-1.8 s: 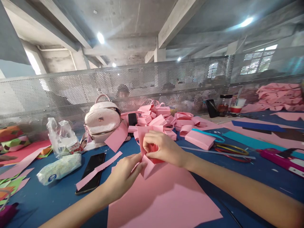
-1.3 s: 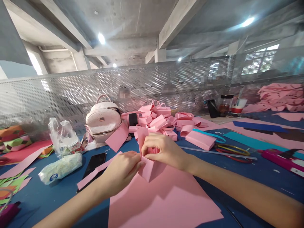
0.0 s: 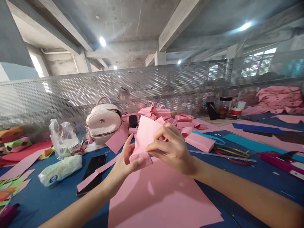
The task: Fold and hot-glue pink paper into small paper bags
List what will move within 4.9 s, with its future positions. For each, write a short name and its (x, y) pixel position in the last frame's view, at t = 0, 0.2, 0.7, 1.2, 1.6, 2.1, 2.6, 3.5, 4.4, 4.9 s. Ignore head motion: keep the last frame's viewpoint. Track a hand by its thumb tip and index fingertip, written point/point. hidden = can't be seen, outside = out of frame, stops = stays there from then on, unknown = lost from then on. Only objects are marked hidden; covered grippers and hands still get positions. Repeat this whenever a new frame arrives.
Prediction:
partly folded pink paper bag: (145, 142) (143, 141) (145, 142) (146, 163) (147, 167) (147, 163) (146, 155) (146, 159) (144, 174) (160, 195)
left hand: (144, 155)/(133, 134) (140, 151)/(128, 133) (140, 155)/(142, 140) (141, 160)/(154, 151) (138, 179)/(148, 147) (141, 185)/(148, 152) (144, 166)/(142, 142) (139, 150)/(142, 145) (138, 152)/(144, 149) (152, 210)/(165, 199)
right hand: (148, 145)/(149, 151) (147, 141)/(149, 147) (146, 144)/(147, 149) (142, 153)/(143, 158) (144, 149)/(146, 151) (144, 144)/(146, 147) (145, 142)/(146, 144) (148, 140)/(147, 143) (144, 154)/(145, 155) (158, 177)/(159, 178)

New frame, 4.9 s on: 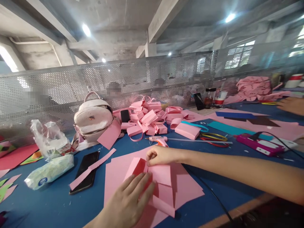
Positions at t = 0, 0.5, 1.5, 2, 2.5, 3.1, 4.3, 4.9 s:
partly folded pink paper bag: (151, 181) (147, 185) (140, 163) (141, 162) (140, 154) (139, 157) (137, 158) (144, 154)
left hand: (143, 195)/(155, 183) (144, 186)/(146, 172) (150, 179)/(148, 164) (145, 173)/(148, 166) (143, 161)/(147, 156) (149, 179)/(146, 161) (144, 169)/(145, 169) (140, 165)/(144, 167)
right hand: (149, 165)/(151, 166) (147, 167)/(152, 168) (156, 176)/(150, 173) unknown

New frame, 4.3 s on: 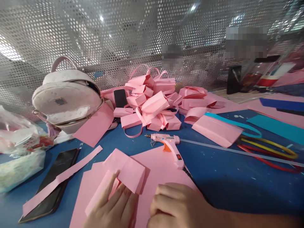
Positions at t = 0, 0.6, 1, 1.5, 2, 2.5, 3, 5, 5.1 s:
partly folded pink paper bag: (123, 181) (135, 184) (134, 212) (124, 214) (120, 203) (122, 204) (121, 224) outside outside
left hand: (132, 207)/(137, 198) (124, 212)/(133, 205) outside outside (89, 224)/outside (89, 193)/(105, 202) (98, 205)/(107, 224) outside outside
right hand: (153, 223)/outside (161, 201)/(156, 216) (166, 182)/(154, 158) (146, 204)/(138, 176) (132, 208)/(140, 196) (130, 192)/(150, 189) (125, 215)/(142, 201) outside outside

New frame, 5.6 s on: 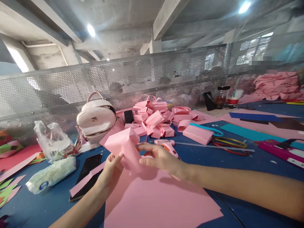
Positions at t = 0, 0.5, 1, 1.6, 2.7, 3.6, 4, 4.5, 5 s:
partly folded pink paper bag: (127, 149) (124, 148) (137, 153) (140, 165) (142, 170) (138, 166) (139, 165) (141, 171) (140, 171)
left hand: (124, 152)/(116, 165) (124, 151)/(117, 164) (121, 154)/(122, 139) (134, 167)/(138, 153) (137, 173)/(141, 160) (135, 172)/(137, 150) (136, 172)/(140, 156) (135, 172)/(139, 153) (135, 180)/(140, 156)
right hand: (138, 161)/(133, 151) (127, 146)/(130, 149) (143, 154)/(143, 157) (141, 167)/(140, 168) (146, 184)/(139, 180) (145, 165)/(145, 173) (145, 169)/(145, 174) (146, 190)/(148, 179) (147, 183)/(152, 176)

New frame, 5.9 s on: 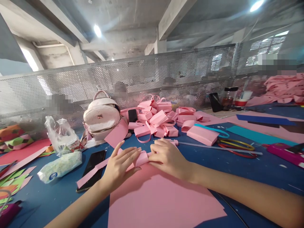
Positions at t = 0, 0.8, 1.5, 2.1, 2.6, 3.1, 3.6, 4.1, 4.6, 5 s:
partly folded pink paper bag: (143, 158) (137, 169) (139, 174) (137, 171) (137, 172) (140, 155) (143, 159) (139, 157) stops
left hand: (141, 167)/(143, 150) (141, 175)/(138, 172) (139, 185)/(134, 185) (138, 180)/(137, 173) (137, 182)/(138, 169) (136, 155)/(136, 137) (135, 159)/(140, 141) (135, 157)/(138, 143) (133, 159)/(133, 144) (134, 166)/(135, 144)
right hand: (147, 157)/(153, 163) (140, 158)/(142, 159) (143, 159)/(143, 163) (142, 157)/(141, 160) (143, 158)/(142, 162) (142, 146)/(142, 148) (140, 151)/(138, 153) (139, 153)/(140, 153) (140, 146)/(141, 148) (138, 154)/(139, 154)

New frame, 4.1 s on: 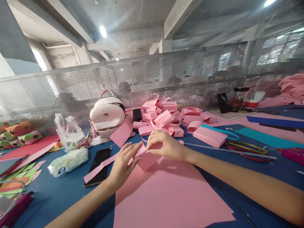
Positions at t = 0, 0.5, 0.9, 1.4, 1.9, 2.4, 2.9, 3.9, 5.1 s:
partly folded pink paper bag: (146, 156) (145, 155) (144, 155) (145, 155) (144, 152) (152, 160) (157, 173) (158, 172) (150, 161)
left hand: (141, 156)/(144, 142) (140, 157)/(139, 143) (141, 164)/(142, 143) (137, 156)/(143, 145) (136, 150)/(136, 142) (139, 154)/(141, 143) (143, 160)/(144, 147) (141, 159)/(145, 150) (140, 160)/(145, 154)
right hand: (145, 152)/(146, 153) (146, 145)/(147, 147) (145, 153)/(146, 153) (145, 152)/(146, 152) (145, 147)/(147, 148) (146, 158)/(148, 159) (146, 154)/(148, 162) (146, 160)/(154, 168) (152, 156)/(148, 159)

